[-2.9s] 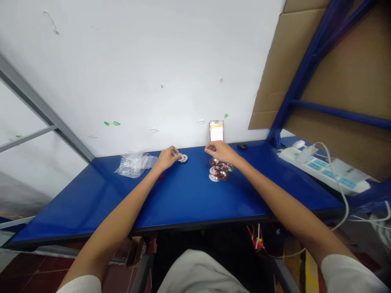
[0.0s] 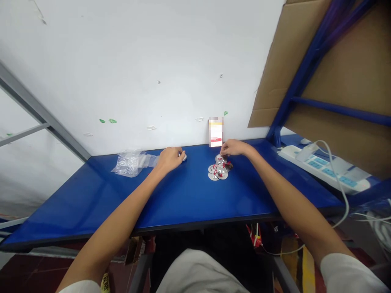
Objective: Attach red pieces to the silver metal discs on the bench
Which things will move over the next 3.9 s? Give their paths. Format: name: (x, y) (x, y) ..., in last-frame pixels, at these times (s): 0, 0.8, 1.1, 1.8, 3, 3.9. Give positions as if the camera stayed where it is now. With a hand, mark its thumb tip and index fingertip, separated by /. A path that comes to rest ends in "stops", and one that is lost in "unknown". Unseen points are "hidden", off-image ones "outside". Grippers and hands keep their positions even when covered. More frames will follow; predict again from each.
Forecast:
silver metal disc: (220, 159) (209, 147) (200, 156) (196, 156) (183, 157) hidden
silver metal disc: hidden (217, 159) hidden hidden (215, 159) (194, 154)
small red piece: hidden (209, 147) (196, 154) (173, 177) hidden hidden
left hand: (184, 152)/(182, 156) (194, 155)/(194, 157) (197, 158)/(196, 158) (176, 173)/(175, 172) (181, 146)/(176, 151) (197, 154)/(197, 155)
right hand: (221, 155)/(223, 157) (209, 144)/(210, 142) (197, 154)/(196, 152) (199, 154)/(197, 152) (216, 156)/(218, 156) (196, 152)/(196, 151)

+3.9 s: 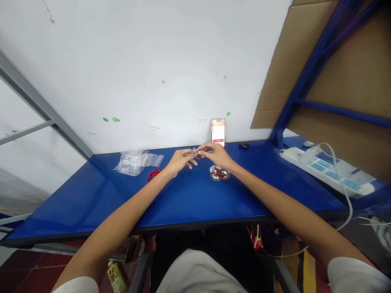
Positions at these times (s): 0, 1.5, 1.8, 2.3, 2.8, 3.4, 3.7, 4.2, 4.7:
silver metal disc: (197, 154) (193, 153) (190, 151) (187, 156) (187, 156) (187, 156) (187, 156) (187, 156) hidden
silver metal disc: (214, 170) (214, 170) (214, 170) (214, 170) (214, 170) (196, 155) (198, 155) (199, 153) (195, 153)
left hand: (199, 154)/(199, 155) (197, 152)/(195, 154) (197, 155)/(196, 149) (189, 157)/(184, 149) (190, 160)/(186, 156) (200, 157)/(202, 157) (200, 160)/(199, 163) unknown
right hand: (198, 152)/(198, 151) (194, 160)/(191, 148) (194, 160)/(191, 145) (210, 143)/(206, 141) (217, 169)/(215, 167) (199, 153)/(199, 154) (197, 163)/(192, 153) (197, 162)/(194, 151) (194, 163)/(190, 148)

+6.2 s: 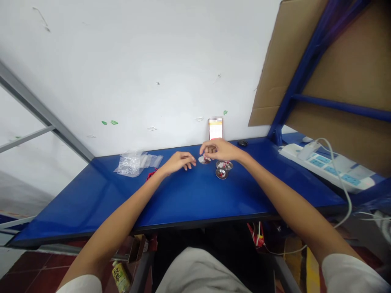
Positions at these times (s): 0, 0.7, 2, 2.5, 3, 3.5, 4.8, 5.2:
silver metal disc: (204, 160) (195, 155) (188, 152) (187, 156) (187, 156) hidden hidden hidden
silver metal disc: hidden hidden hidden (222, 172) (221, 173) (210, 164) (190, 160) (188, 151)
left hand: (195, 158)/(196, 161) (193, 156)/(193, 160) (194, 155)/(192, 151) (191, 159)/(189, 154) (191, 159)/(188, 154) (192, 153)/(192, 153) (175, 152)/(165, 158) (189, 151)/(185, 153)
right hand: (205, 158)/(202, 156) (196, 163)/(191, 151) (198, 164)/(193, 148) (214, 169)/(210, 165) (223, 178)/(219, 172) (208, 167)/(208, 166) (193, 160)/(196, 161) (194, 153)/(195, 152)

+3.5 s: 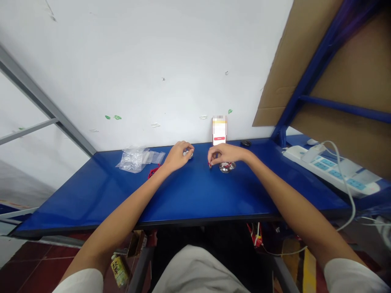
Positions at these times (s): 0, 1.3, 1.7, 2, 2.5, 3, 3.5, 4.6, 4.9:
silver metal disc: (213, 162) (193, 158) (190, 149) (189, 153) (189, 153) hidden hidden hidden hidden
silver metal disc: (225, 167) (225, 167) (225, 167) (225, 167) (221, 167) (200, 153) (196, 153) stops
left hand: (194, 151)/(195, 151) (178, 149)/(167, 155) (191, 149)/(188, 151) (187, 148)/(179, 155) (189, 150)/(183, 158) (200, 157)/(201, 159) (199, 153)/(198, 156) (188, 150)/(186, 154) (193, 151)/(190, 154)
right hand: (211, 165)/(210, 164) (195, 158)/(198, 159) (197, 151)/(197, 150) (208, 154)/(208, 153) (224, 171)/(223, 167) (205, 153)/(202, 155) (197, 164)/(197, 156) (194, 160)/(191, 148) (194, 159)/(192, 148)

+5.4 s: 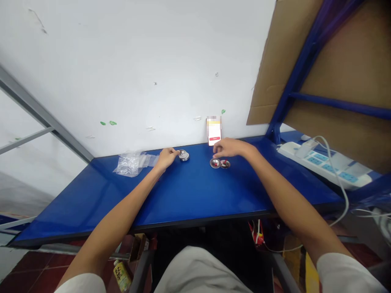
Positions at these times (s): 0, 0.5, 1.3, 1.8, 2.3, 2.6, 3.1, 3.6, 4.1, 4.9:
silver metal disc: (215, 163) (212, 162) (193, 159) (196, 156) (199, 152) (196, 155) (189, 170) (193, 176) (189, 170) (185, 155)
silver metal disc: (225, 164) (225, 164) (225, 164) (225, 164) (225, 164) (225, 164) (225, 164) (225, 164) (219, 163) (206, 158)
small red piece: (215, 164) (207, 162) (194, 159) (194, 157) (159, 171) hidden hidden hidden hidden hidden
left hand: (181, 151)/(176, 156) (179, 151)/(174, 159) (194, 160)/(190, 163) (197, 156)/(195, 160) (159, 169)/(159, 168) (181, 155)/(182, 156) (191, 167)/(190, 163) (192, 174)/(192, 175) (191, 176)/(193, 169) (188, 155)/(187, 149)
right hand: (214, 159)/(214, 154) (214, 164)/(216, 163) (197, 159)/(197, 160) (194, 157)/(195, 158) (197, 152)/(201, 148) (195, 153)/(199, 149) (195, 154)/(197, 153) (207, 147)/(208, 147) (219, 168)/(223, 163) (208, 158)/(210, 158)

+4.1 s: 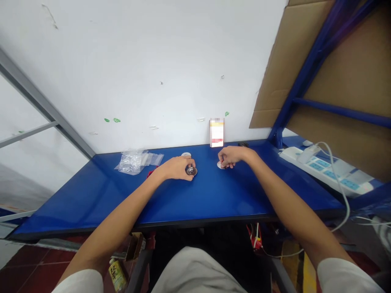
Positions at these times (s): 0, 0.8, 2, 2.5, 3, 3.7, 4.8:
silver metal disc: (191, 170) (187, 155) hidden (186, 156) hidden hidden hidden
silver metal disc: (221, 164) (208, 159) (196, 153) (197, 152) (187, 151) (186, 155) hidden
left hand: (192, 177)/(194, 169) (190, 155)/(189, 150) (187, 157)/(184, 157) (169, 151)/(160, 157) (187, 153)/(182, 156) (185, 151)/(182, 155) (189, 163)/(188, 158)
right hand: (221, 170)/(224, 165) (210, 160)/(212, 159) (194, 160)/(191, 150) (195, 159)/(192, 149) (193, 161)/(190, 146) (201, 157)/(196, 152) (199, 161)/(194, 157)

